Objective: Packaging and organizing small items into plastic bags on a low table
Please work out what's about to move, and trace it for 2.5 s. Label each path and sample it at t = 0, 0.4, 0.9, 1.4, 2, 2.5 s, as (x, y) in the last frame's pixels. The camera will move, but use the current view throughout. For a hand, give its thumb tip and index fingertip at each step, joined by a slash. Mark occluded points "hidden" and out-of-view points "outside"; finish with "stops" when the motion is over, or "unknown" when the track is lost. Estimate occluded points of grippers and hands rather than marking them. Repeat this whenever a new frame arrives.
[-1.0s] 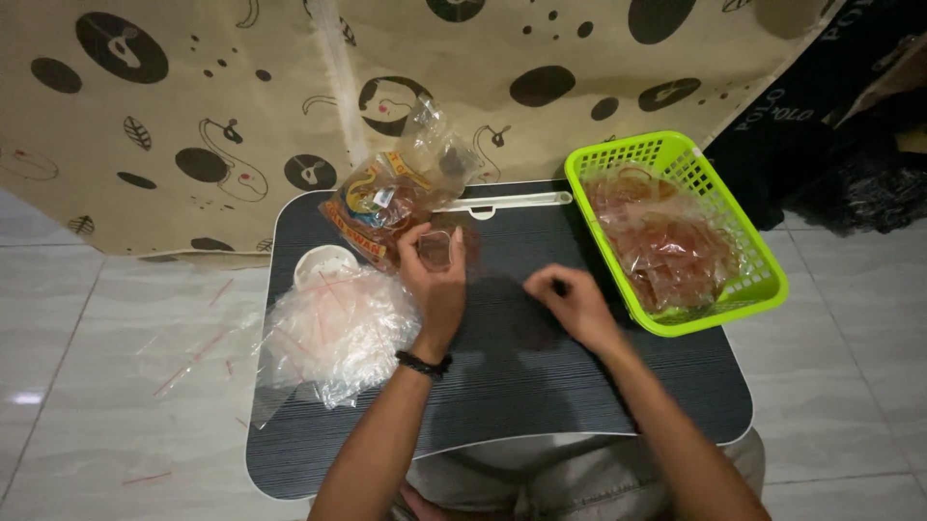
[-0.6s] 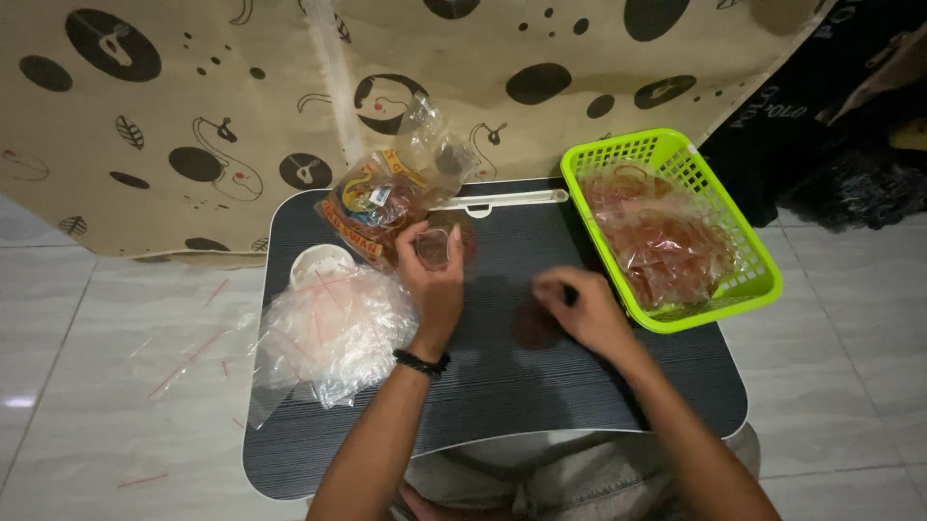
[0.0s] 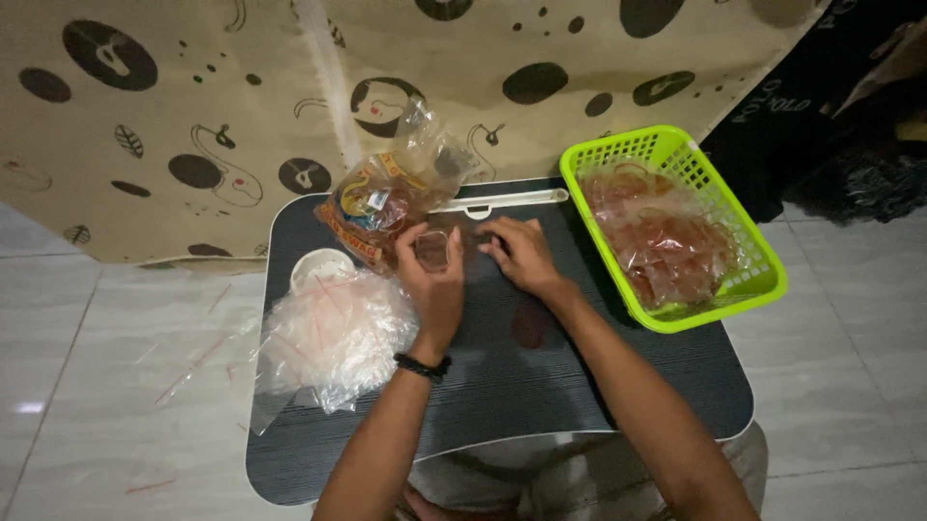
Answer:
single red rubber band: hidden (477, 252) (530, 324) hidden hidden hidden
right hand: (478, 247)/(474, 239) (478, 250)/(483, 252) (534, 323)/(537, 323) (471, 249)/(466, 234) (468, 244)/(468, 242) (475, 238)/(476, 243)

